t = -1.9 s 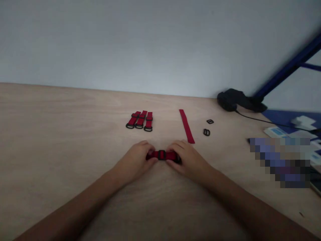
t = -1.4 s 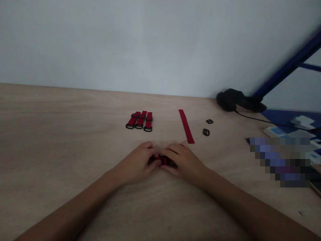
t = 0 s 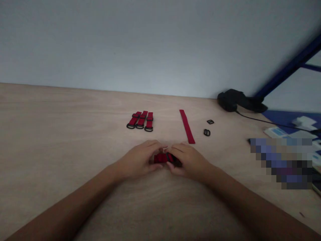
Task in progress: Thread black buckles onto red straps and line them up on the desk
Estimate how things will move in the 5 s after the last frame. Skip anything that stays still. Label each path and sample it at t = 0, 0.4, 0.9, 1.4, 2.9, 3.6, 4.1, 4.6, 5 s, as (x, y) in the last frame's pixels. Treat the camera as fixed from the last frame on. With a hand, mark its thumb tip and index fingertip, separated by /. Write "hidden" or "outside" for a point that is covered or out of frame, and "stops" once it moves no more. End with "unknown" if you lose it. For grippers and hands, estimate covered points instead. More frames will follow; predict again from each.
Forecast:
red strap with black buckles: (165, 158) (165, 155) (173, 156) (167, 159) (164, 149) (162, 148) (165, 138) (158, 120) (157, 122)
long red strap: (187, 127) (187, 127) (187, 127) (187, 127) (187, 127) (187, 127) (187, 127) (187, 127) (183, 114)
left hand: (163, 166)/(169, 148) (163, 161)/(165, 155) (166, 163)/(171, 161) (168, 165)/(174, 157) (156, 149)/(163, 149) (153, 143)/(156, 141) (147, 136)/(147, 124) (151, 138)/(151, 125) (150, 136)/(148, 124)
right hand: (169, 163)/(163, 154) (169, 161)/(166, 150) (173, 163)/(168, 157) (173, 161)/(168, 161) (174, 170)/(165, 157) (166, 159)/(163, 148) (161, 154)/(161, 140) (160, 130)/(155, 123) (174, 130)/(174, 125)

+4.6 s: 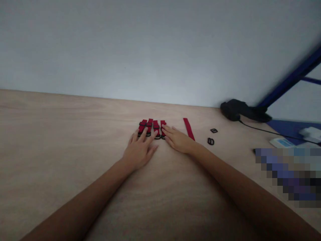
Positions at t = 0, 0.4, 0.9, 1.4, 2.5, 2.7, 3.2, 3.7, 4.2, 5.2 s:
long red strap: (189, 130) (187, 123) (201, 178) (183, 164) (170, 162) (168, 173) (166, 169) (168, 161) (167, 162) (160, 158)
black oval loop buckle: (211, 141) (211, 141) (211, 141) hidden (208, 143) (203, 146) (189, 155) (180, 158) (177, 160) (197, 150)
left hand: (157, 146)/(157, 132) (156, 143)/(154, 131) (167, 161)/(173, 155) (162, 172)/(164, 175) (168, 165)/(164, 166) (171, 163)/(165, 162) (169, 170)/(170, 169) (173, 160)/(175, 160) (173, 160)/(173, 162) (176, 178)/(184, 170)
right hand: (165, 138)/(160, 130) (179, 138)/(178, 133) (190, 154)/(189, 151) (199, 145)/(197, 145) (208, 139)/(213, 145) (202, 148)/(205, 149) (188, 157)/(188, 160) (180, 161)/(180, 163) (179, 163)/(178, 164) (207, 136)/(208, 130)

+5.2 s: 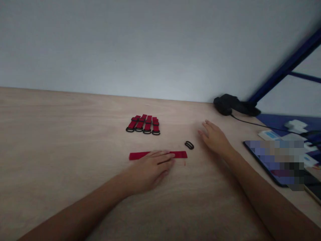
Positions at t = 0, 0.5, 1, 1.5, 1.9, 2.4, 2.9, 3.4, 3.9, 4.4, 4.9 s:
long red strap: (153, 154) (165, 155) (168, 155) (133, 157) (160, 157) (174, 161) (174, 163) (168, 161) (168, 158) (166, 155) (167, 161)
black square slider buckle: (207, 130) (207, 133) (205, 134) (168, 161) (145, 140) (142, 149) (151, 155) (160, 159) (164, 158) (167, 155) (166, 160)
left hand: (168, 173)/(177, 164) (159, 158)/(162, 156) (162, 159)/(168, 156) (167, 165)/(176, 152) (145, 143)/(148, 136) (142, 153)/(146, 151) (150, 161)/(156, 157) (158, 166)/(166, 161) (162, 166)/(173, 153) (167, 160)/(162, 155) (167, 162)/(166, 164)
right hand: (200, 131)/(201, 125) (206, 134)/(206, 132) (203, 135)/(203, 132) (169, 158)/(167, 157) (170, 163)/(170, 161) (177, 164)/(172, 161) (170, 168)/(168, 165) (169, 158)/(171, 167) (170, 155)/(169, 163) (171, 155)/(170, 160) (170, 161)/(168, 159)

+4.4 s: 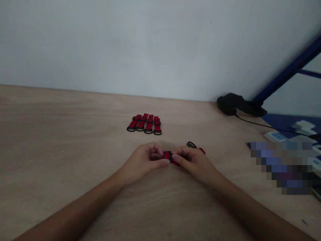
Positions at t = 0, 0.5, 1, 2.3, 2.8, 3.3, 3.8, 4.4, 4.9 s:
long red strap: (168, 156) (169, 161) (172, 163) (171, 165) (172, 162) (171, 161) (168, 160) (182, 159) (176, 164)
black square slider buckle: (170, 157) (169, 161) (169, 163) (170, 164) (168, 162) (168, 161) (168, 159) (171, 157) (167, 164)
left hand: (169, 161)/(164, 156) (169, 163)/(168, 165) (171, 171)/(175, 163) (173, 174)/(172, 166) (172, 172)/(173, 162) (172, 171)/(172, 160) (171, 168)/(169, 159) (170, 157)/(169, 155) (164, 162)/(162, 161)
right hand: (173, 156)/(172, 161) (172, 162)/(170, 160) (175, 162)/(178, 166) (176, 163)/(174, 165) (171, 169)/(172, 168) (172, 164)/(176, 163) (173, 162)/(173, 163) (176, 155)/(176, 153) (165, 171)/(162, 159)

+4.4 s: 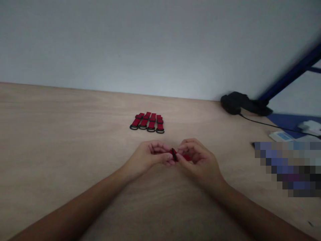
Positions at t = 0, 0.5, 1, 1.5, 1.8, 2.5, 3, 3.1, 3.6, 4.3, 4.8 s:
long red strap: (185, 157) (179, 162) (180, 162) (180, 164) (180, 164) (180, 163) (180, 162) (180, 162) (179, 160) (177, 161) (175, 159)
black square slider buckle: (174, 155) (170, 162) (171, 160) (171, 162) (170, 163) (170, 162) (171, 160) (171, 161) (169, 159) (169, 157) (168, 156)
left hand: (173, 155)/(172, 153) (167, 160)/(165, 159) (161, 159)/(165, 153) (166, 165)/(171, 157) (166, 167)/(169, 158) (162, 162)/(166, 164) (168, 166)/(173, 159) (169, 166)/(173, 163) (169, 164)/(171, 158) (171, 165)/(174, 155) (170, 164)/(171, 155)
right hand: (179, 153)/(178, 151) (168, 169)/(165, 156) (169, 167)/(167, 156) (169, 169)/(166, 156) (168, 171)/(166, 157) (169, 170)/(170, 159) (173, 167)/(170, 154) (174, 166)/(171, 155) (174, 163)/(173, 161) (175, 159)/(171, 162) (176, 158)/(173, 162)

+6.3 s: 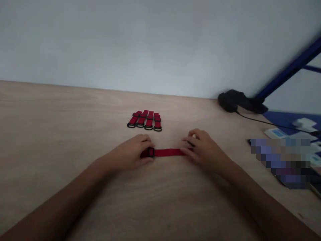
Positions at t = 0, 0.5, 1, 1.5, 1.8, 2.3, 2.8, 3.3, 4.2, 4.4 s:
long red strap: (167, 153) (165, 153) (167, 153) (160, 153) (167, 155) (162, 155) (161, 154) stops
black oval loop buckle: (192, 141) (192, 141) (192, 140) (190, 141) (186, 145) (181, 146) (169, 152) (168, 151) (169, 154) (170, 154)
black square slider buckle: (151, 153) (150, 150) (144, 149) (138, 148) (130, 152) (129, 154) (129, 153) (131, 152) hidden hidden
left hand: (152, 159)/(156, 151) (152, 157)/(155, 150) (159, 159)/(164, 152) (165, 161)/(172, 156) (164, 159)/(167, 157) (167, 159)/(174, 150) (168, 160)/(171, 151) (167, 159)/(169, 150) (168, 162)/(173, 149) (168, 162)/(171, 148)
right hand: (183, 148)/(182, 142) (179, 160)/(178, 154) (192, 142)/(195, 143) (189, 142)/(188, 142) (184, 148)/(183, 146) (177, 149)/(176, 142) (175, 150)/(170, 149) (175, 157)/(178, 157) (171, 154)/(177, 155) (174, 149)/(177, 149)

